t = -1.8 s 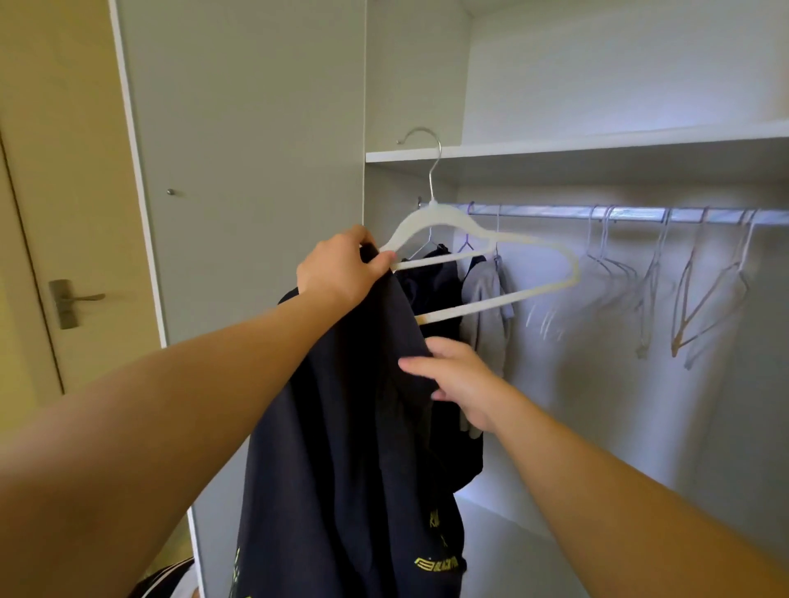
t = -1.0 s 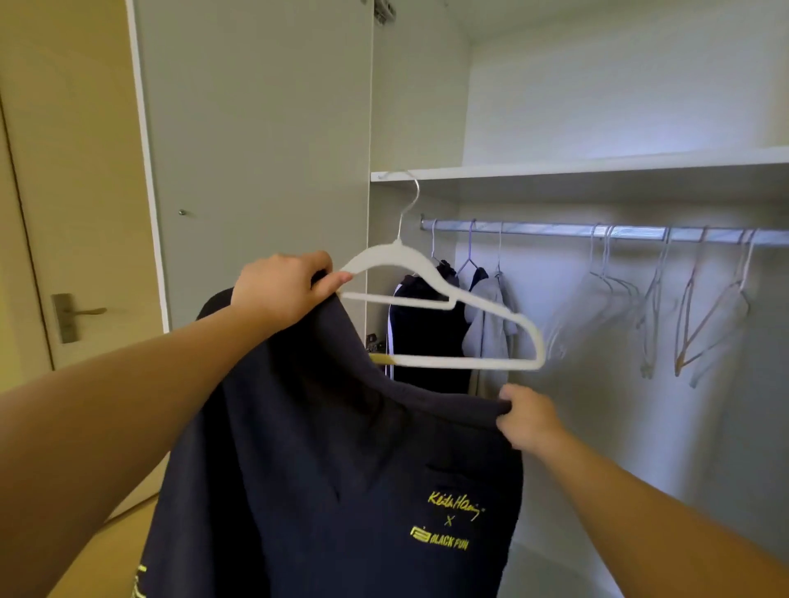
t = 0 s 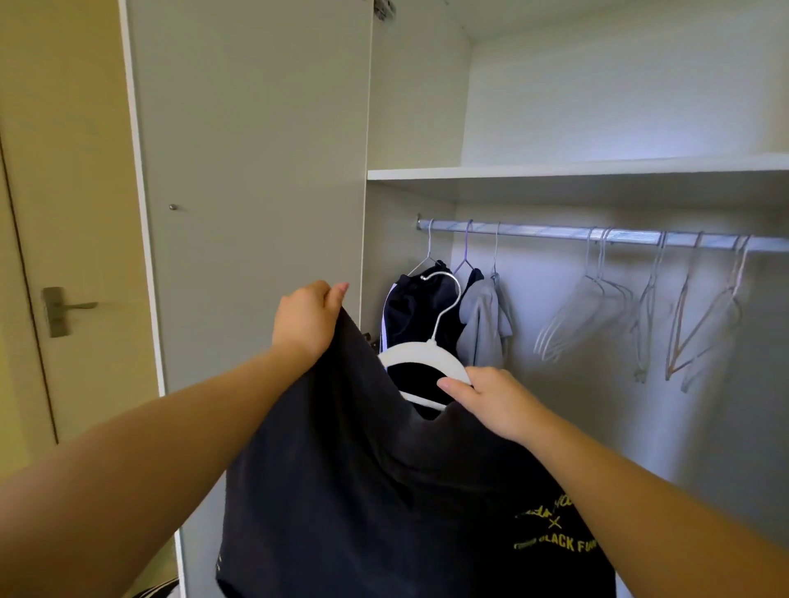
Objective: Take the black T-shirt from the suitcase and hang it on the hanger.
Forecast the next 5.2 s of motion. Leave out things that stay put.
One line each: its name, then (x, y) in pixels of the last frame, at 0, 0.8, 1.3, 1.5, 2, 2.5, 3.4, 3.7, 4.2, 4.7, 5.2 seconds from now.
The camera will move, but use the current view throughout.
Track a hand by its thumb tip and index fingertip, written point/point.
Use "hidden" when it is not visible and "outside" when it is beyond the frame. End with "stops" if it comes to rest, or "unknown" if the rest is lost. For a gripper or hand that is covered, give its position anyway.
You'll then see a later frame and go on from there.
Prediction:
black T-shirt with yellow print: (401, 493) (439, 488) (488, 511) (536, 522) (548, 461) (472, 376) (519, 373) (517, 338) (509, 348) (511, 368) (486, 363)
white plastic hanger with metal hook: (425, 356) (464, 348) (504, 377) (539, 384) (548, 355) (491, 298) (529, 296) (521, 269) (520, 279) (518, 289) (503, 288)
left hand: (338, 277)/(320, 310) (407, 335)/(394, 355) (452, 366)/(460, 363) (486, 369)/(491, 372) (482, 356)/(487, 365) (457, 301)/(467, 302) (485, 309)/(484, 299) (489, 301)/(489, 293) (497, 273)/(489, 282) (500, 312)/(501, 320) (498, 301)/(494, 308)
right hand: (437, 379)/(465, 404) (477, 371)/(510, 395) (517, 402)/(517, 428) (544, 415)/(538, 431) (514, 383)/(511, 389) (475, 322)/(471, 327) (516, 318)/(519, 330) (514, 291)/(510, 299) (507, 305)/(504, 311) (501, 313)/(500, 311) (525, 318)/(541, 320)

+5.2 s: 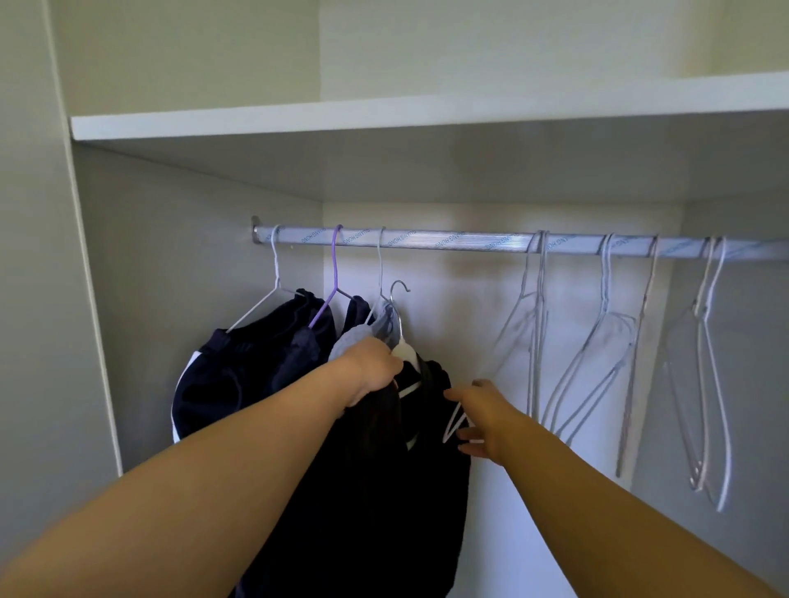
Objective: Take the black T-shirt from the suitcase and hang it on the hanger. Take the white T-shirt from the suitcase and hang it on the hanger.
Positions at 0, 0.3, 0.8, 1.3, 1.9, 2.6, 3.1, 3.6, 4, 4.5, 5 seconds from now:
black T-shirt with yellow print: (388, 499) (360, 506) (394, 445) (445, 389) (459, 398) hidden hidden hidden hidden hidden hidden
white plastic hanger with metal hook: (404, 354) (386, 356) (403, 297) (433, 288) (434, 299) stops
left hand: (396, 365)/(390, 373) (376, 367)/(374, 367) (388, 303)/(385, 314) (416, 298)/(412, 301) (434, 315)/(423, 314) outside unknown
right hand: (444, 395)/(465, 387) (436, 404)/(438, 411) (457, 306)/(488, 287) (453, 305)/(456, 306) (443, 324)/(446, 323) outside unknown

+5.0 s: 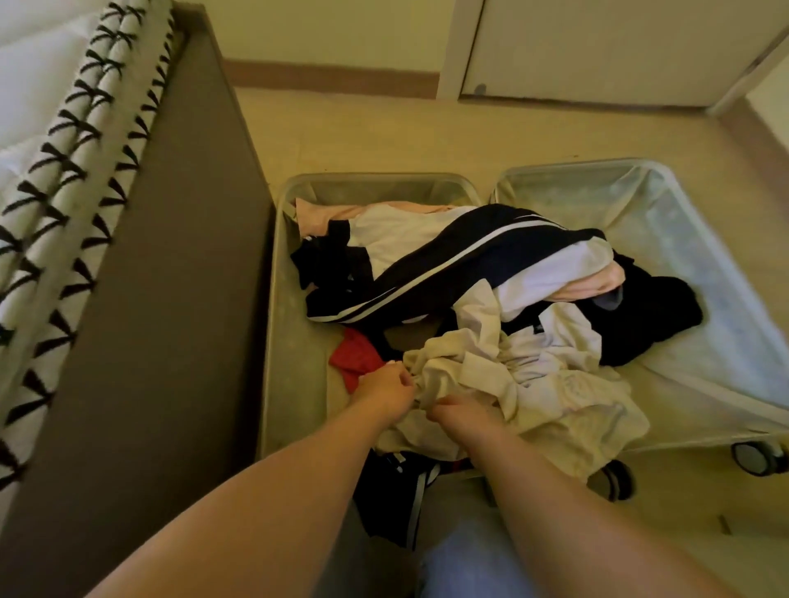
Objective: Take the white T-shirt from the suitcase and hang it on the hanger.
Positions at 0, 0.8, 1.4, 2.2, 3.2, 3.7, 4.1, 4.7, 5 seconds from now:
white T-shirt: (518, 388) (492, 377) hidden hidden hidden hidden hidden hidden hidden
left hand: (407, 384)/(417, 390) (448, 318)/(439, 316) unknown
right hand: (431, 402)/(429, 404) (489, 348)/(478, 319) unknown

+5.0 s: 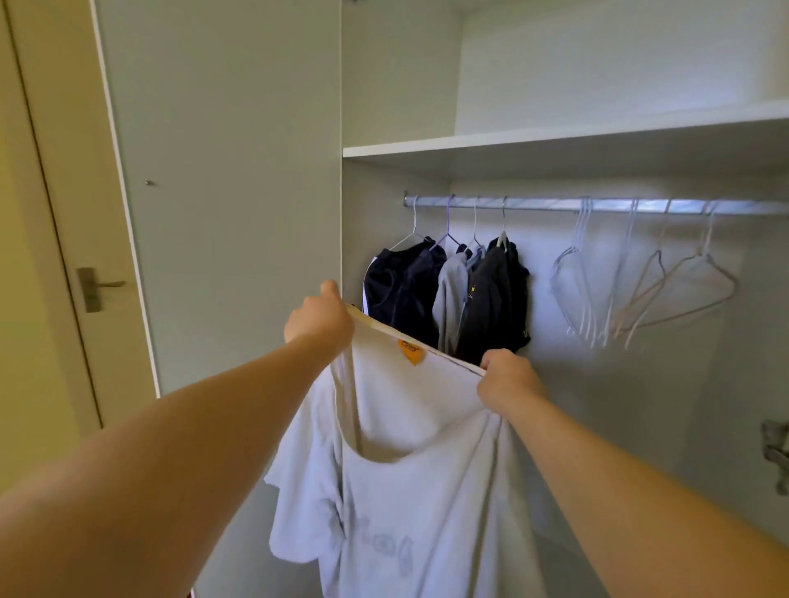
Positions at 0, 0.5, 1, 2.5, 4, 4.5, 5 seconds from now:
white T-shirt: (407, 481) (447, 472) (474, 402) (507, 335) (420, 478) (299, 453) (227, 449)
white wire hanger: hidden hidden hidden (567, 273) (446, 332) (354, 330) (376, 346)
left hand: (321, 313)/(329, 302) (353, 321)/(362, 317) (457, 289)/(463, 285) (515, 262)/(514, 257) (426, 303)/(449, 300) (293, 296)/(299, 301) (227, 297)/(222, 294)
right hand: (493, 381)/(481, 377) (530, 357)/(520, 358) (539, 335)/(538, 335) (578, 276)/(578, 278) (494, 381)/(509, 391) (358, 312)/(364, 339) (393, 312)/(382, 342)

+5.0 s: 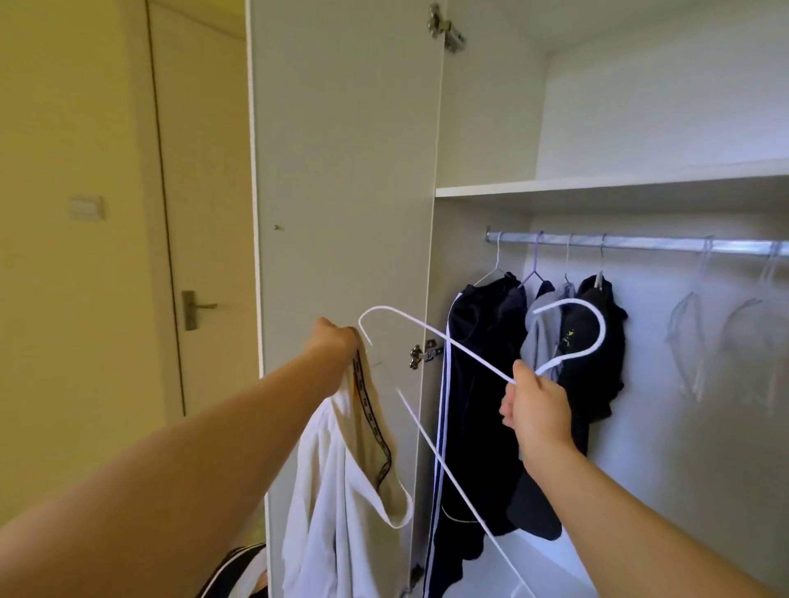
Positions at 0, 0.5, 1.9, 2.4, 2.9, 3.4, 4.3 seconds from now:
white T-shirt: (343, 493) (272, 513) (392, 476) (339, 449) (348, 443) (360, 460) (396, 484)
white wire hanger: (499, 401) (477, 400) (461, 296) (404, 256) (345, 263) (332, 292) (399, 311)
left hand: (346, 338)/(338, 334) (278, 320)/(274, 322) (440, 276)/(427, 288) (382, 233)/(373, 248) (323, 249)/(310, 265) (308, 292)/(294, 292) (373, 296)/(359, 301)
right hand: (516, 364)/(510, 398) (484, 372)/(501, 387) (465, 380)/(458, 379) (415, 430)/(414, 439) (478, 383)/(454, 373) (517, 374)/(506, 364) (483, 337)/(481, 353)

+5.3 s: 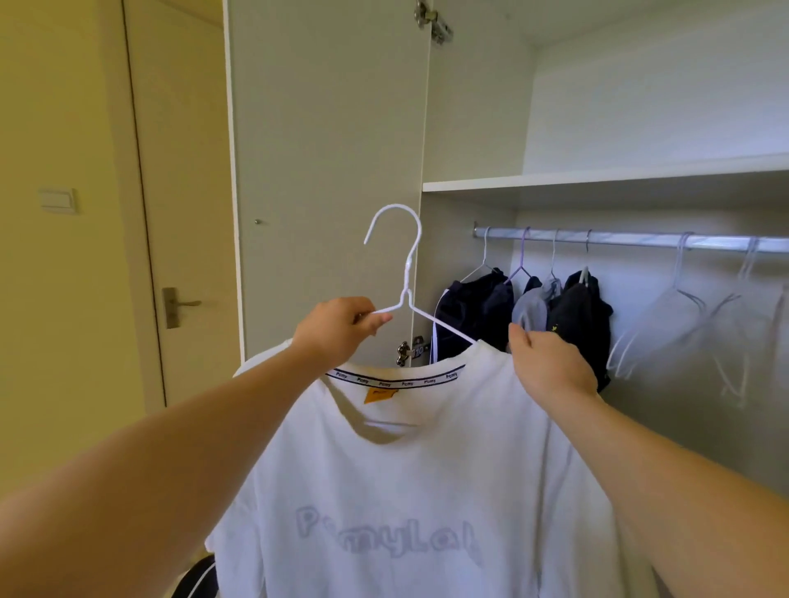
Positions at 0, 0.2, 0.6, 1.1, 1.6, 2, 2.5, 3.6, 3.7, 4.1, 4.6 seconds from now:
white T-shirt: (413, 493) (419, 499) (484, 545) (645, 590) (671, 547) (600, 509) (600, 410) (634, 396) (628, 385) (618, 353) (604, 352)
white wire hanger: (408, 314) (440, 321) (508, 367) (639, 428) (648, 392) (621, 387) (602, 328) (629, 313) (622, 303) (623, 267) (620, 267)
left hand: (389, 307)/(372, 329) (419, 315)/(402, 330) (489, 368)/(479, 377) (542, 386)/(526, 394) (544, 346)/(532, 368) (531, 362)/(547, 363) (542, 318)/(558, 320) (574, 312)/(576, 295) (575, 302)/(575, 293) (577, 292)/(586, 283) (578, 302)/(587, 296)
right hand: (520, 320)/(519, 362) (480, 322)/(494, 372) (510, 374)/(546, 412) (652, 453)/(662, 460) (642, 413)/(648, 418) (613, 408)/(613, 408) (601, 346)/(598, 345) (631, 330)/(629, 326) (625, 320)/(623, 314) (620, 281)/(618, 282) (617, 284)/(613, 279)

